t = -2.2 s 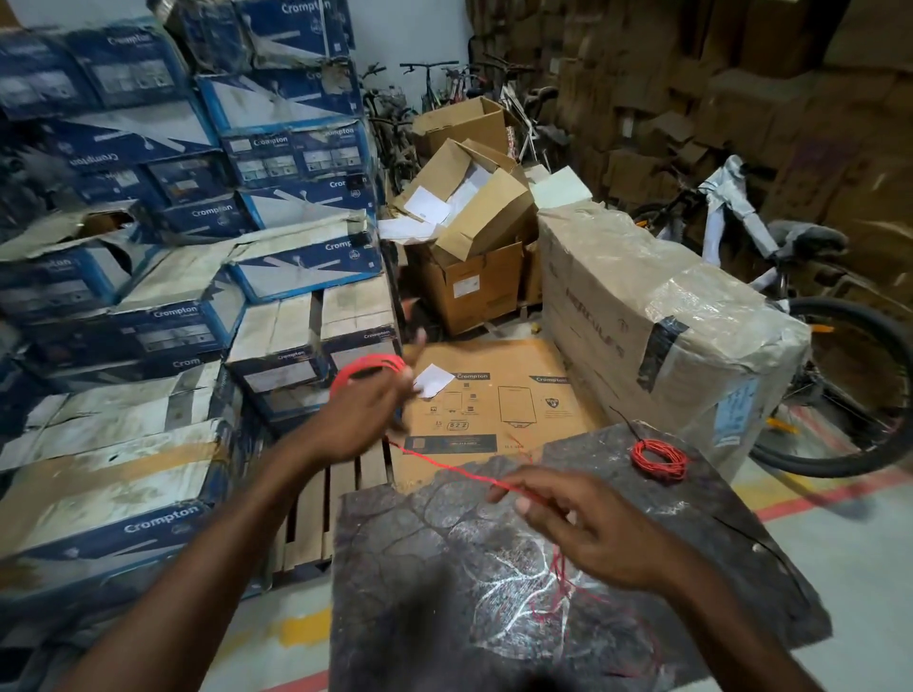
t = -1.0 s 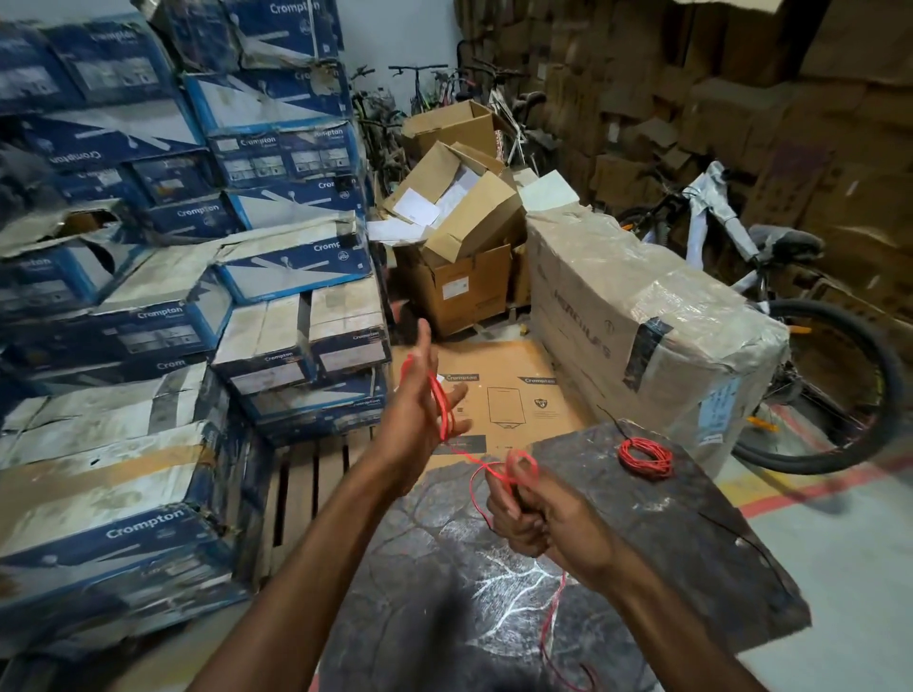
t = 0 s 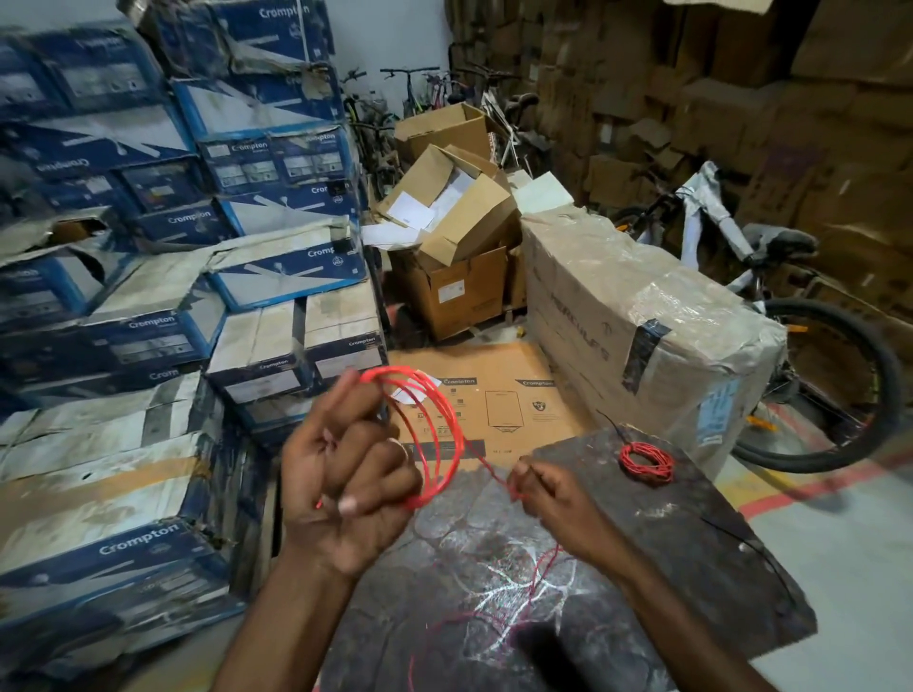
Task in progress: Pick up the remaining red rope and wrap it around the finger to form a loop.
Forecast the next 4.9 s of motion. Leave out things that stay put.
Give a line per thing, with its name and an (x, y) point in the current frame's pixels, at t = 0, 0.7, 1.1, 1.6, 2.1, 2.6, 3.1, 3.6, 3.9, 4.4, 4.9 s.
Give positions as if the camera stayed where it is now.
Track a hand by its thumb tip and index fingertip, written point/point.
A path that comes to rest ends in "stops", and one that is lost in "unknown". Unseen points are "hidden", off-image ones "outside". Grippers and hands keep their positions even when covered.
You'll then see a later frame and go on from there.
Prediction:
red rope: (428, 428) (357, 383) (386, 512) (309, 333) (365, 399) (436, 470) (322, 345) (368, 405) (416, 512) (382, 361) (367, 389)
left hand: (372, 371)/(348, 425) (398, 391)/(390, 429) (395, 473)/(442, 562) (263, 289)/(307, 268) (406, 400)/(423, 379) (396, 397)/(337, 472) (291, 288)/(281, 324) (413, 413)/(396, 458) (444, 479)/(448, 556) (330, 315)/(390, 278) (327, 355)/(347, 336)
right hand: (513, 459)/(514, 499) (524, 508)/(498, 498) (506, 401)/(507, 404) (508, 514)/(510, 545) (546, 463)/(530, 482) (502, 459)/(501, 477) (498, 558)/(502, 590) (585, 478)/(560, 491) (630, 455)/(605, 458) (564, 483)/(577, 501) (598, 472)/(590, 464)

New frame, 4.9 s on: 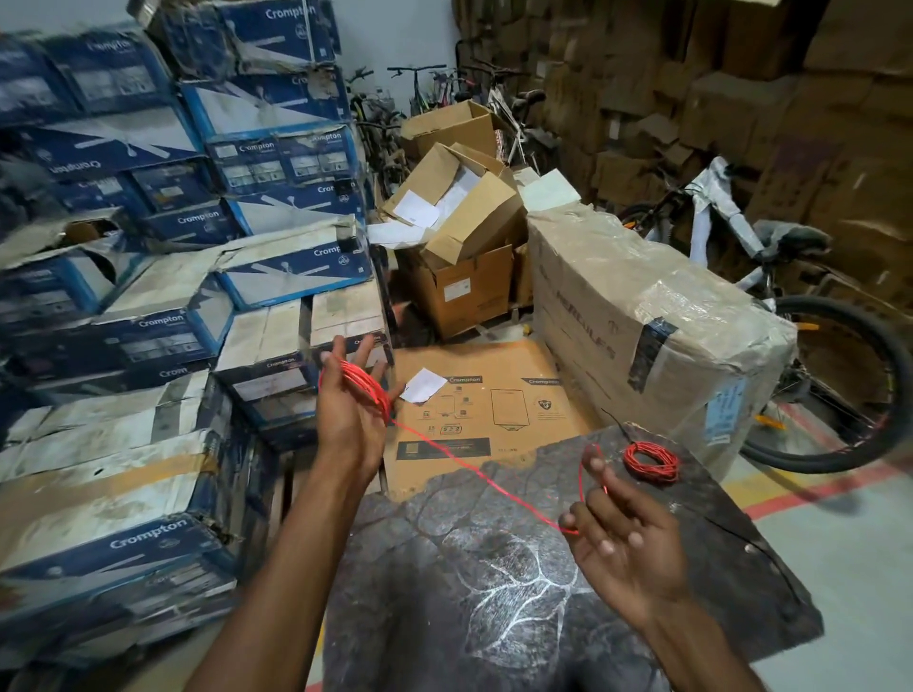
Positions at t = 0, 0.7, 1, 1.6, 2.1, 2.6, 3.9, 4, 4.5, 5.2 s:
red rope: (367, 388) (479, 569) (409, 442) (397, 427) (475, 525) (440, 409) (532, 480) (536, 479) (524, 467) (535, 476)
left hand: (328, 354)/(348, 335) (481, 522)/(523, 618) (359, 401)/(406, 378) (428, 423)/(439, 395) (453, 458)/(535, 469) (390, 387)/(432, 347) (510, 435)/(484, 480) (511, 435)/(483, 480) (488, 415)/(471, 457) (500, 418)/(479, 465)
right hand: (597, 473)/(589, 465) (616, 332)/(620, 333) (600, 424)/(602, 441) (607, 453)/(587, 463) (566, 367)/(559, 380) (559, 419)/(553, 447) (525, 423)/(525, 424) (528, 418)/(527, 417) (552, 434)/(539, 484) (551, 431)/(534, 469)

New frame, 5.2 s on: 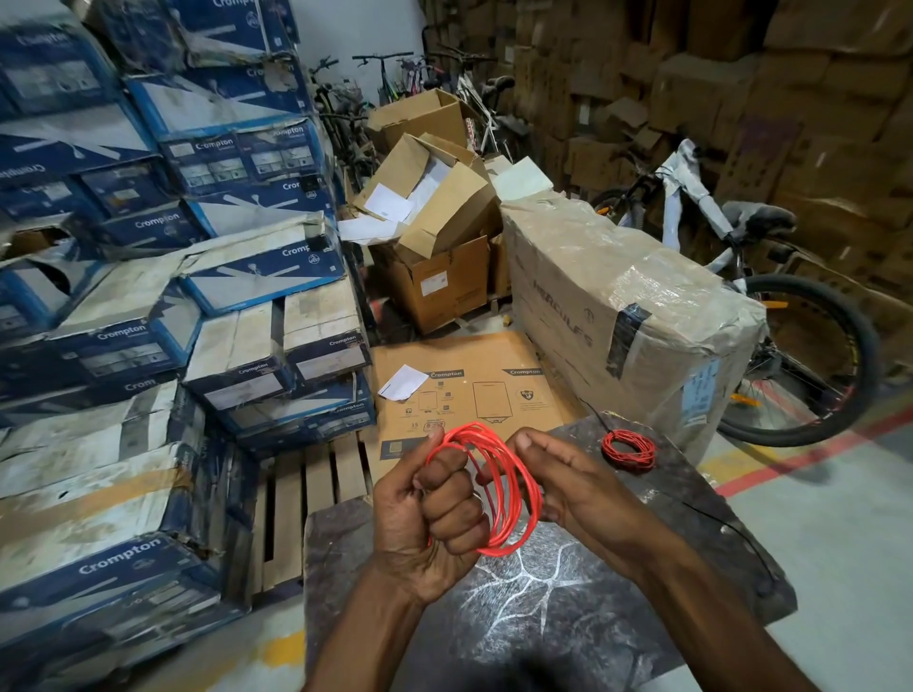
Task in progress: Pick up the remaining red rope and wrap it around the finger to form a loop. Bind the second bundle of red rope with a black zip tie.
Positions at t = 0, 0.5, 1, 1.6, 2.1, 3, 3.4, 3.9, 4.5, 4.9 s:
red rope: (499, 485) (502, 467) (509, 457) (502, 456) (522, 474) (597, 514) (653, 534) (648, 533) (644, 497) (613, 486)
black zip tie: (735, 532) (735, 532) (735, 532) (735, 532) (735, 532) (713, 512) (706, 505) (723, 516) (711, 484) (679, 490)
left hand: (461, 427)/(440, 478) (470, 420)/(451, 465) (453, 419)/(473, 451) (467, 425)/(474, 449) (474, 430)/(498, 457) (557, 487)/(561, 500) (616, 510)/(634, 517) (609, 507)/(628, 522) (606, 474)/(619, 490) (576, 457)/(589, 478)
right hand: (514, 437)/(501, 475) (514, 478)/(519, 453) (520, 446)/(519, 428) (511, 449)/(522, 434) (530, 468)/(550, 463) (666, 500)/(666, 499) (706, 522)/(709, 518) (730, 523)/(742, 527) (704, 495)/(709, 489) (665, 472)/(657, 468)

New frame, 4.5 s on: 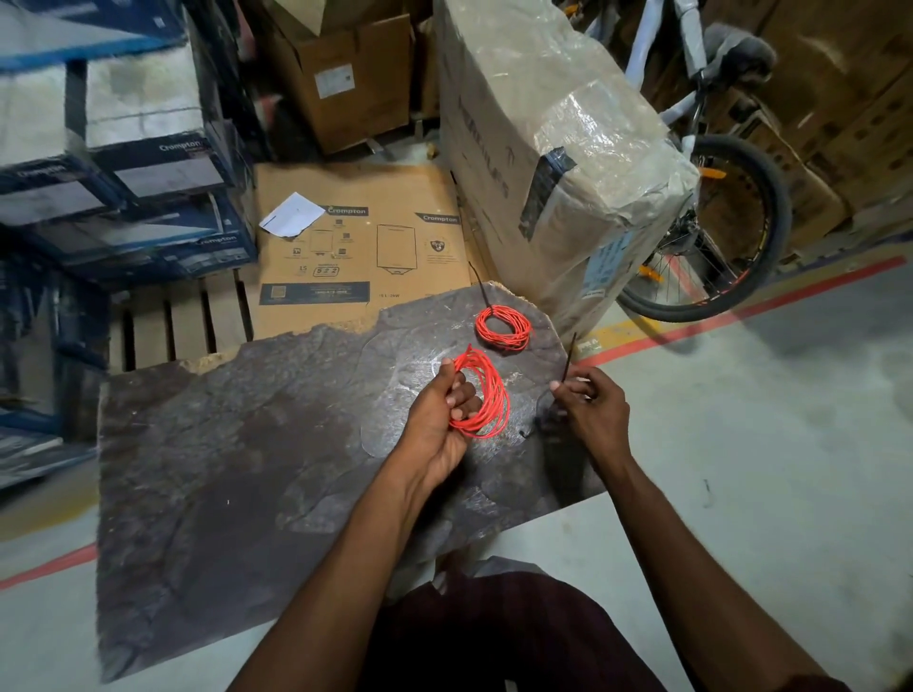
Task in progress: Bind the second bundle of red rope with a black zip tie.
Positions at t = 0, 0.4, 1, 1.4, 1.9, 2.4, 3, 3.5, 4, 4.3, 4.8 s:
red rope: (484, 394) (438, 388) (292, 397) (214, 395) (190, 374) (235, 369) (268, 374) (248, 393) (244, 429) (200, 424) (215, 431)
black zip tie: (564, 380) (512, 399) (359, 385) (251, 434) (128, 449) (45, 401) (109, 385) (52, 362) (88, 415) (143, 456) (94, 431)
left hand: (450, 364)/(456, 386) (403, 349)/(407, 378) (241, 318)/(240, 376) (156, 311)/(167, 365) (133, 275)/(127, 346) (151, 261)/(202, 318) (178, 285)/(202, 267) (167, 292)/(217, 311) (220, 335)/(238, 353) (169, 313)/(172, 351) (176, 315)/(187, 344)
right hand: (555, 388)/(563, 382) (509, 371)/(505, 364) (391, 350)/(393, 380) (318, 370)/(310, 386) (248, 380)/(265, 395) (216, 374)/(263, 345) (293, 362)/(278, 358) (258, 384)/(255, 368) (235, 396)/(249, 413) (315, 398)/(319, 387) (337, 379)/(332, 349)

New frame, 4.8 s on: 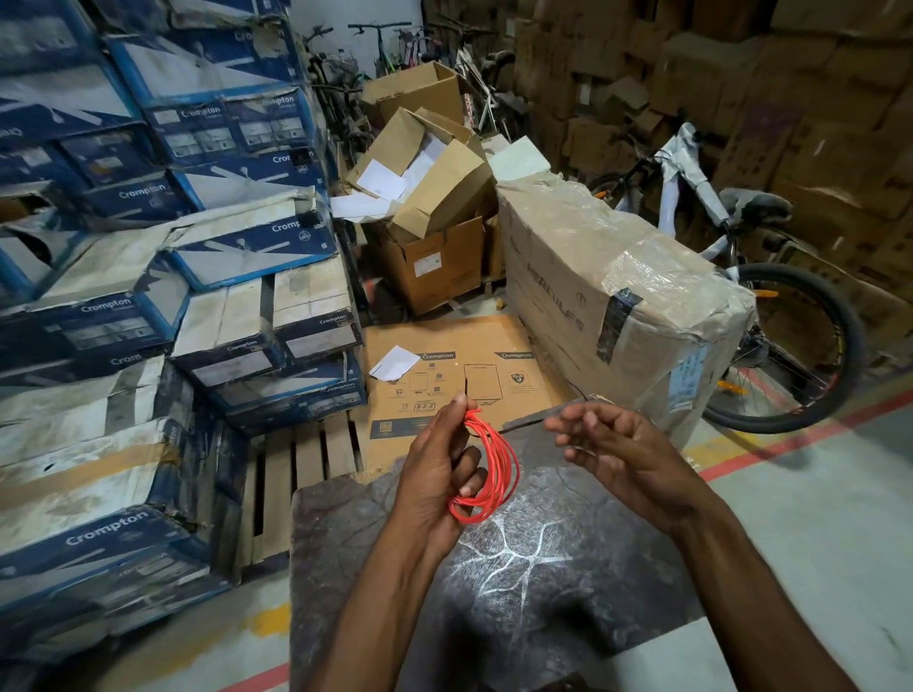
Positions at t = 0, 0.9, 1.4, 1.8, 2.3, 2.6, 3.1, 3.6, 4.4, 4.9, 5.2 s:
red rope: (491, 471) (501, 506) (509, 522) (509, 519) (511, 520) (514, 520) stops
black zip tie: (516, 427) (531, 455) (516, 474) (516, 477) (520, 478) (523, 478) (532, 476) stops
left hand: (468, 398)/(475, 415) (502, 429)/(506, 446) (523, 436)/(528, 465) (523, 431)/(531, 459) (530, 435)/(530, 465) (529, 433)/(532, 461) (534, 436)/(537, 459) stops
right hand: (585, 420)/(560, 414) (573, 395)/(558, 402) (541, 421)/(522, 423) (540, 423)/(520, 422) (548, 426)/(530, 425) (551, 424)/(530, 423) (558, 418)/(534, 418) stops

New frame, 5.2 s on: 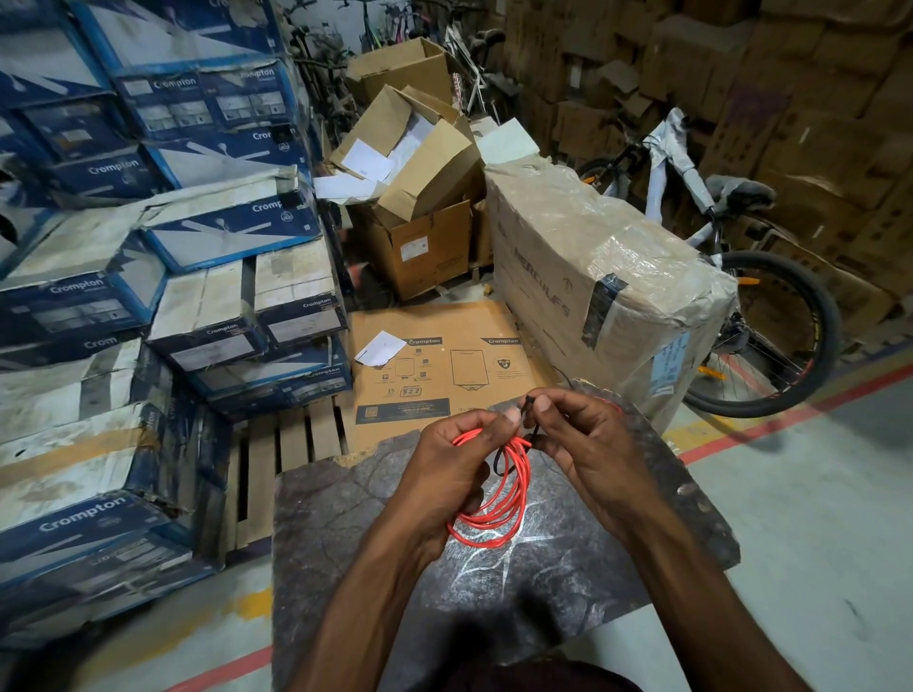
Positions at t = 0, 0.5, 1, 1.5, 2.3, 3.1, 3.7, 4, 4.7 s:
red rope: (496, 492) (493, 491) (492, 489) (497, 494) (493, 498) (503, 509) (502, 522) (495, 517) (460, 514)
black zip tie: (511, 451) (516, 450) (515, 442) (521, 447) (528, 423) (531, 427) (528, 433) (524, 434) (487, 433)
left hand: (517, 411)/(519, 439) (515, 408)/(517, 435) (514, 408)/(514, 437) (522, 416)/(524, 442) (513, 420)/(515, 449) (513, 427)/(501, 448) (509, 444)/(483, 468) (501, 441)/(473, 463) (464, 436)/(470, 447)
right hand: (537, 397)/(513, 397) (531, 415)/(522, 389) (553, 402)/(533, 410) (548, 406)/(534, 410) (565, 378)/(566, 390) (564, 370)/(568, 383) (555, 377)/(556, 391) (551, 375)/(552, 389) (504, 395)/(505, 408)

